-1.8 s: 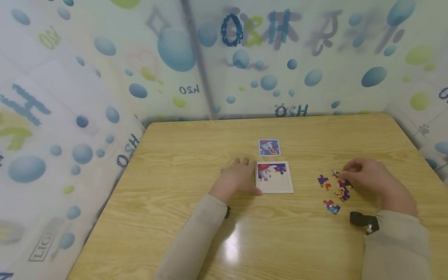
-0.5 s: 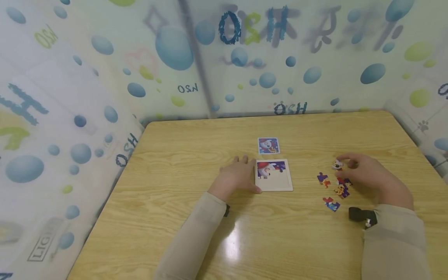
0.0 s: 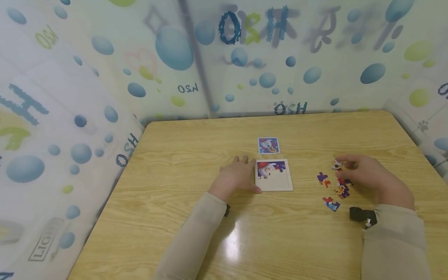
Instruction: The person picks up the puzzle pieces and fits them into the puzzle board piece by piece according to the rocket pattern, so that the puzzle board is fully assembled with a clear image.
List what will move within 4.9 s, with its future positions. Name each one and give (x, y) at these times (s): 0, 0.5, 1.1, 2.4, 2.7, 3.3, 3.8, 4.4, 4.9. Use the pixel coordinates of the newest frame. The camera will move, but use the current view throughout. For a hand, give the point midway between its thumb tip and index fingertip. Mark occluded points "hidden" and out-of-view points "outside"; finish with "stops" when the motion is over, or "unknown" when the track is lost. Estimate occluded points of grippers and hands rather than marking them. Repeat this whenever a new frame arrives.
white puzzle piece with black spot: (337, 165) (337, 165) (336, 165) (336, 165) (336, 162) (303, 156) (274, 168) (272, 172) (271, 172)
right hand: (333, 166) (335, 167) (332, 166) (333, 167) (330, 164) (298, 159) (271, 169) (268, 175) (267, 175)

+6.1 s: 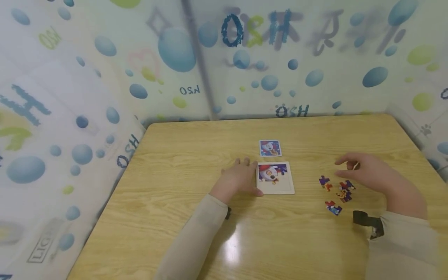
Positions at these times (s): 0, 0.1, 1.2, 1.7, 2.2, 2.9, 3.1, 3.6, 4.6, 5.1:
dark purple and red puzzle piece: (347, 185) (347, 185) (339, 181) (337, 177) (336, 177) (338, 178) (338, 178) (339, 177) (296, 166) (283, 174)
right hand: (331, 169) (336, 171) (339, 180) (336, 178) (336, 178) (339, 179) (339, 179) (340, 177) (295, 167) (283, 175)

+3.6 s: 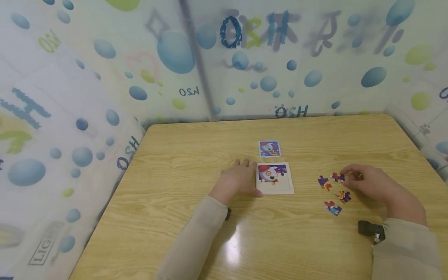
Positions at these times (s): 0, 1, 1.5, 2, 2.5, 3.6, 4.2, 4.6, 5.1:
dark purple and red puzzle piece: (338, 177) (296, 167) (283, 174) stops
right hand: (340, 177) (295, 168) (282, 176) (282, 178) (280, 177) (277, 177) (277, 177) (286, 167) (319, 166)

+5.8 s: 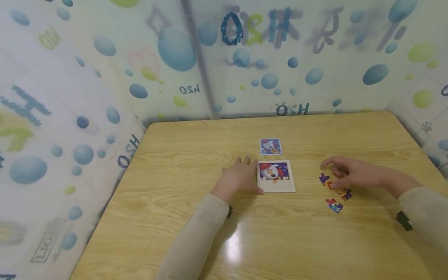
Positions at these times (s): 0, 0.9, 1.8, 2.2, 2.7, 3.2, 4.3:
blue and red puzzle piece: (335, 205) (335, 205) (332, 206) (320, 206) (314, 203) (279, 179) (266, 184)
right hand: (322, 177) (324, 180) (327, 207) (315, 209) (312, 207) (279, 183) (263, 186)

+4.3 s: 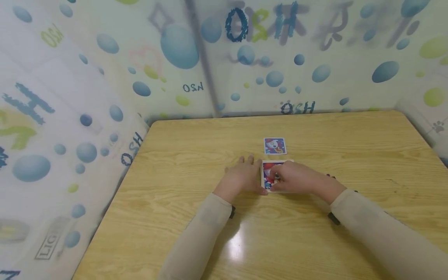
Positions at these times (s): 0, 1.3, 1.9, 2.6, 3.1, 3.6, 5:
right hand: (267, 186) (285, 173) (325, 176) (329, 181) (324, 184) (322, 184) (324, 188)

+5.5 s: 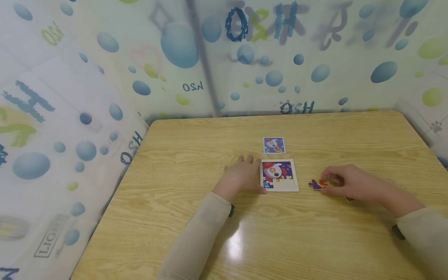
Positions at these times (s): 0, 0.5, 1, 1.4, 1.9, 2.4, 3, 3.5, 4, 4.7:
purple and orange puzzle piece: (318, 184) (295, 184) (280, 182) stops
right hand: (318, 188) (295, 188) (280, 186) (278, 186) (278, 186) (278, 186) (278, 186) (278, 186) (278, 186) (284, 184)

